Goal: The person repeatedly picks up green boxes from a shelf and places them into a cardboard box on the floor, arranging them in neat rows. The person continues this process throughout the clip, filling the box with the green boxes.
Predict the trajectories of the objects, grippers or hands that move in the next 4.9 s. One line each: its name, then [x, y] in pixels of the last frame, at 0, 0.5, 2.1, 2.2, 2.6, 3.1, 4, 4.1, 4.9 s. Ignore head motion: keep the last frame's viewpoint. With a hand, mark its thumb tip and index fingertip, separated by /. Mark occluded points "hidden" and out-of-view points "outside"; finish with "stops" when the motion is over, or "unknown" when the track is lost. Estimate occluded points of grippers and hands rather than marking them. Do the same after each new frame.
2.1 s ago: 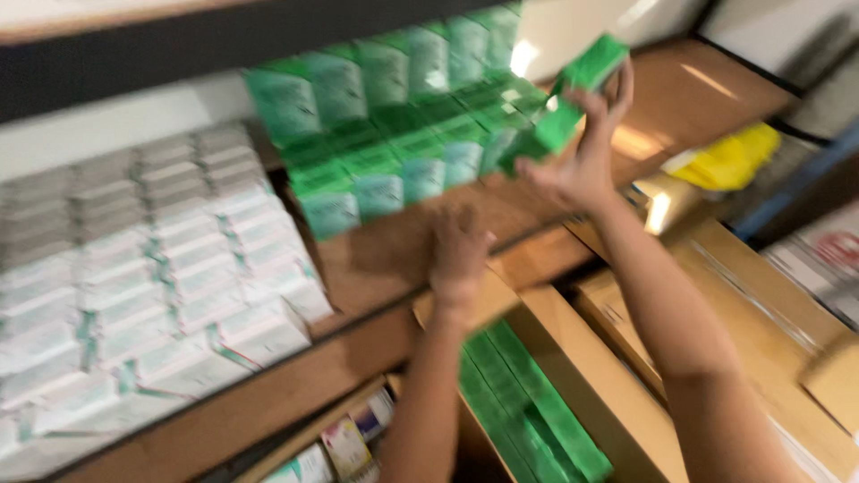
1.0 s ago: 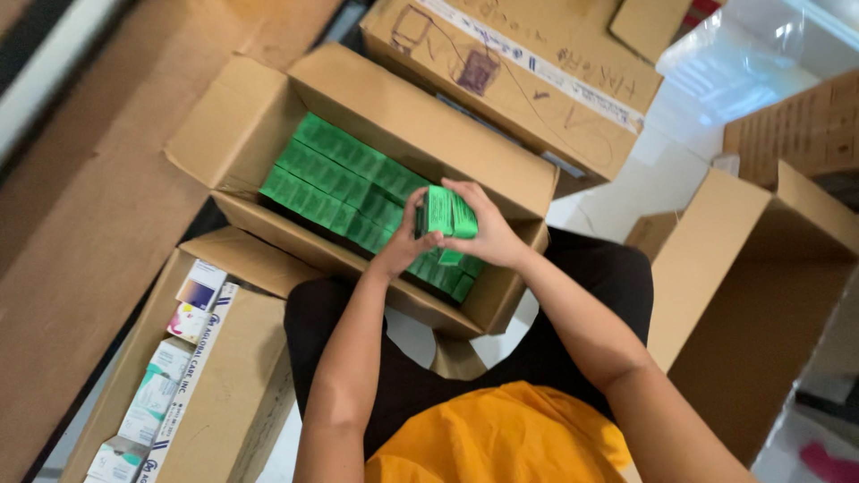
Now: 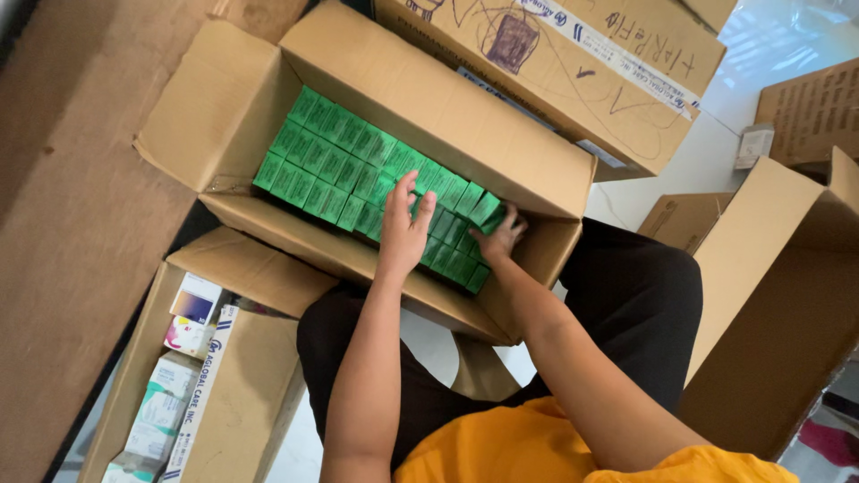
pair of green medicine boxes: [483, 211] [491, 208] hidden hidden hidden hidden [478, 234] stops
pair of green medicine boxes: outside outside outside outside outside outside [373, 210] [373, 218] [376, 223]
left hand: [432, 195]/[415, 173] [440, 196]/[422, 174] outside outside outside outside [316, 209]/[275, 192] [322, 204]/[281, 186] [316, 198]/[274, 181]
right hand: [472, 233]/[511, 206] [475, 223]/[508, 202] outside outside outside outside [384, 254]/[368, 232] [381, 256]/[361, 234] [406, 240]/[390, 228]

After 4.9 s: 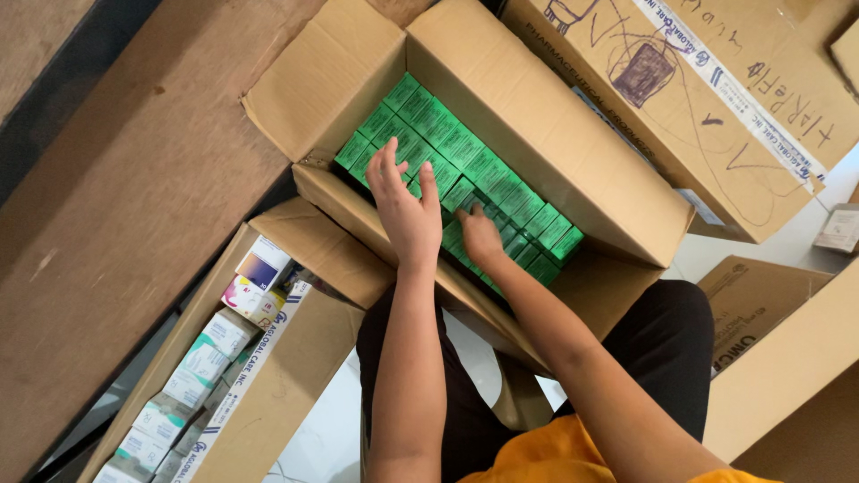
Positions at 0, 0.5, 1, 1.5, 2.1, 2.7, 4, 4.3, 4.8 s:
green medicine box: hidden hidden hidden hidden hidden outside [508, 229] [493, 244] [488, 238]
green medicine box: hidden hidden hidden hidden hidden outside outside [455, 231] [475, 203]
left hand: [427, 165]/[393, 139] [424, 163]/[391, 139] [422, 163]/[389, 138] [423, 165]/[389, 139] [429, 180]/[408, 159] outside outside [450, 232]/[404, 211] [470, 218]/[454, 180]
right hand: [469, 229]/[456, 215] [448, 232]/[475, 215] [431, 235]/[429, 234] [411, 217]/[404, 217] [446, 217]/[433, 209] [378, 153]/[371, 109] [530, 251]/[513, 224] [497, 268]/[487, 239] [478, 246]/[496, 213]

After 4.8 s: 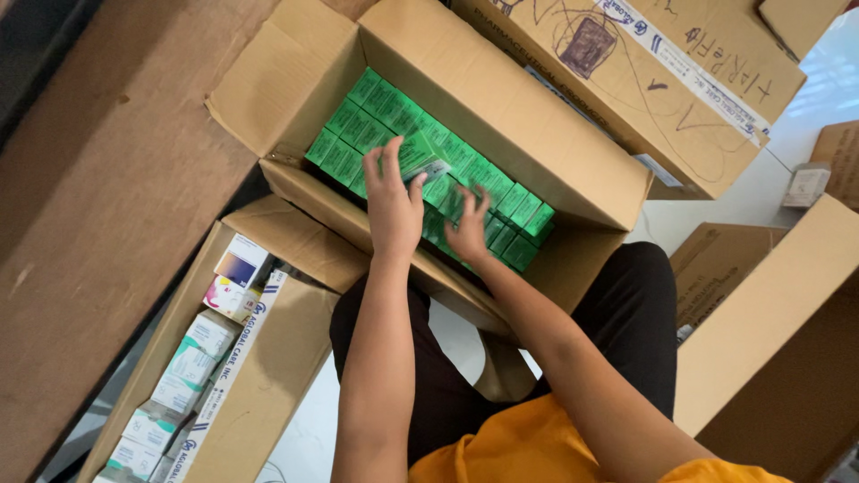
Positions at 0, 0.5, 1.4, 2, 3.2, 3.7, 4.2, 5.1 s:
green medicine box: [423, 158] [480, 200] [481, 214] hidden hidden hidden hidden hidden
green medicine box: hidden hidden hidden hidden hidden [458, 187] [411, 172] [447, 187]
green medicine box: hidden hidden hidden hidden hidden [513, 104] [487, 232] [473, 215]
left hand: [423, 177]/[401, 139] [468, 216]/[464, 170] [463, 182]/[445, 147] [375, 139]/[344, 98] outside [477, 197]/[444, 138] [420, 187]/[390, 167] [451, 206]/[430, 178]
right hand: [448, 221]/[460, 184] [453, 219]/[491, 177] [455, 223]/[492, 211] [428, 175]/[422, 158] outside [453, 191]/[481, 97] [480, 251]/[502, 206] [461, 221]/[487, 179]

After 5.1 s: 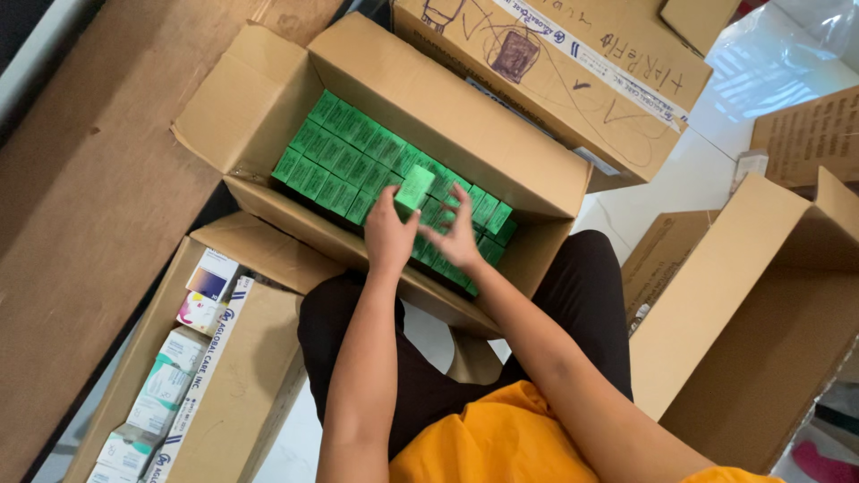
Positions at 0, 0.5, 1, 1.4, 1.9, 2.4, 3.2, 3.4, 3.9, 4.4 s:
green medicine box: [413, 189] [457, 237] [455, 235] [456, 230] hidden hidden hidden hidden hidden hidden
green medicine box: outside outside outside outside outside outside outside outside outside [361, 135]
left hand: [421, 211]/[399, 186] [435, 212]/[411, 179] [437, 211]/[416, 180] [434, 218]/[415, 189] [427, 227]/[414, 201] outside outside outside outside outside
right hand: [433, 228]/[455, 187] [452, 263]/[471, 221] [448, 247]/[466, 230] [452, 236]/[464, 224] [428, 227]/[454, 210] [333, 166]/[329, 134] outside outside outside [410, 152]/[417, 110]

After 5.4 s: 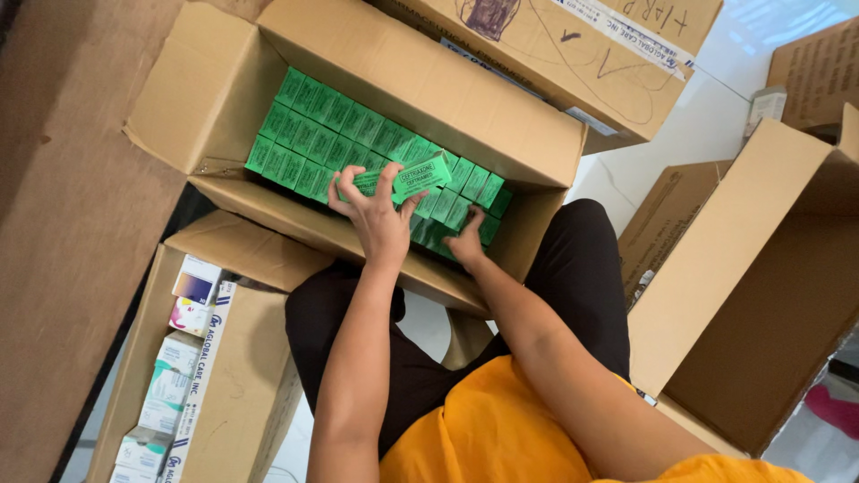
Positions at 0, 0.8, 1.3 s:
green medicine box: [423, 176] [478, 222] [472, 220]
green medicine box: [370, 182] [388, 184] [397, 190]
right hand: [442, 238]/[470, 205] [460, 237]/[497, 214] [454, 243]/[490, 208]

